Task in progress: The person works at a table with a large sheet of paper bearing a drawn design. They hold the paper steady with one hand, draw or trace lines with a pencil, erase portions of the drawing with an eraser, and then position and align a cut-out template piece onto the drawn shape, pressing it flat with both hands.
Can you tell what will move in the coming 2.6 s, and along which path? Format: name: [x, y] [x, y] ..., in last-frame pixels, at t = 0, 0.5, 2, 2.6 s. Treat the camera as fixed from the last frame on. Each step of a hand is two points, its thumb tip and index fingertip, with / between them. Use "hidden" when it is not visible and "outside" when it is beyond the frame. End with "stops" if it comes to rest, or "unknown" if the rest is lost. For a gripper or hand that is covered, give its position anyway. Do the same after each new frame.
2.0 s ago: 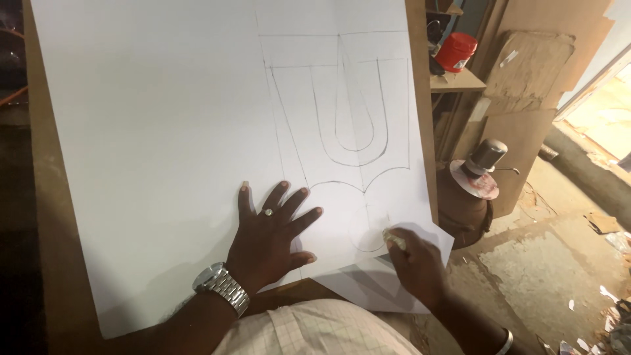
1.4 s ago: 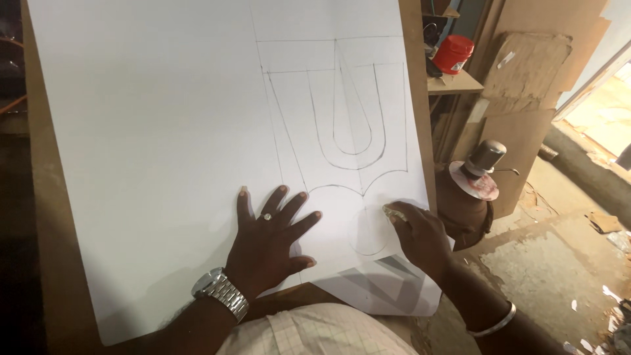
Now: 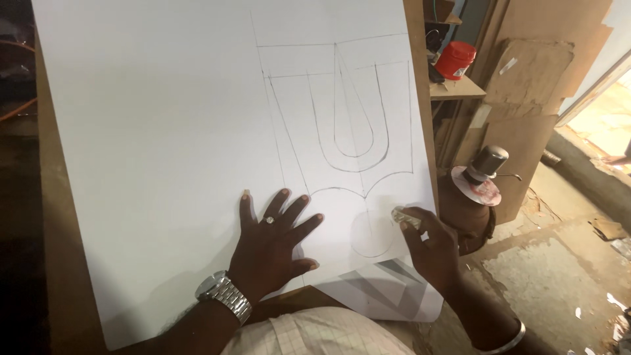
small whitish eraser: [403, 217] [376, 230] hidden hidden
right hand: [403, 224]/[405, 210] [380, 235]/[380, 219] [389, 207]/[407, 184] [462, 234]/[466, 217]

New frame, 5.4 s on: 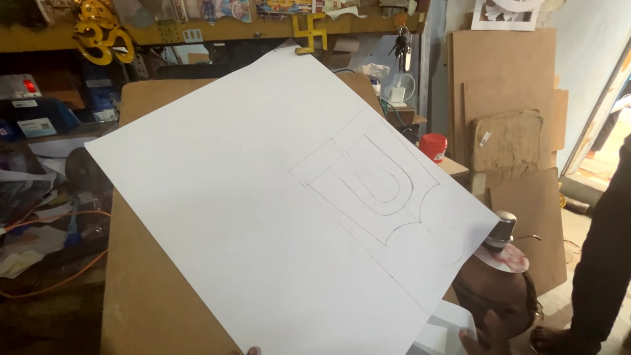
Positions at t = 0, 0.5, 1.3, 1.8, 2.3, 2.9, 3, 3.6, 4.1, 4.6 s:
paper template with gray printed emblem: [441, 333] [449, 331] [424, 328] [438, 327] [542, 287] [373, 233] [353, 235] [291, 263] [286, 260] [278, 240]
right hand: [462, 333]/[469, 323] [469, 329]/[480, 311] [445, 330]/[449, 321] [490, 300]/[507, 268] [612, 214]/[601, 225] [307, 213]/[307, 217] [282, 226]/[292, 227] [249, 239]/[241, 244] [335, 322]/[330, 302] [326, 305]/[325, 277]

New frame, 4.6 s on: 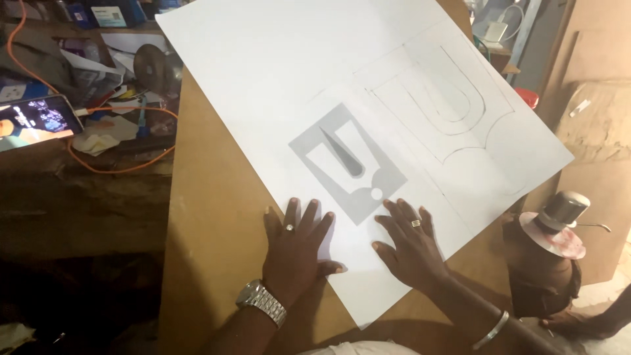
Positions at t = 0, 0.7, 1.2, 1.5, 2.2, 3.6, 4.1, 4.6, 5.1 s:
paper template with gray printed emblem: [350, 170] [351, 168] [353, 166] [350, 166] [350, 157] stops
left hand: [345, 273]/[328, 214] [346, 242]/[328, 212] [344, 254]/[327, 218] [330, 296]/[321, 253] [330, 301]/[319, 264] stops
right hand: [376, 245]/[380, 220] [375, 243]/[380, 218] [376, 241]/[382, 215] [374, 242]/[379, 216] [371, 230]/[375, 206] stops

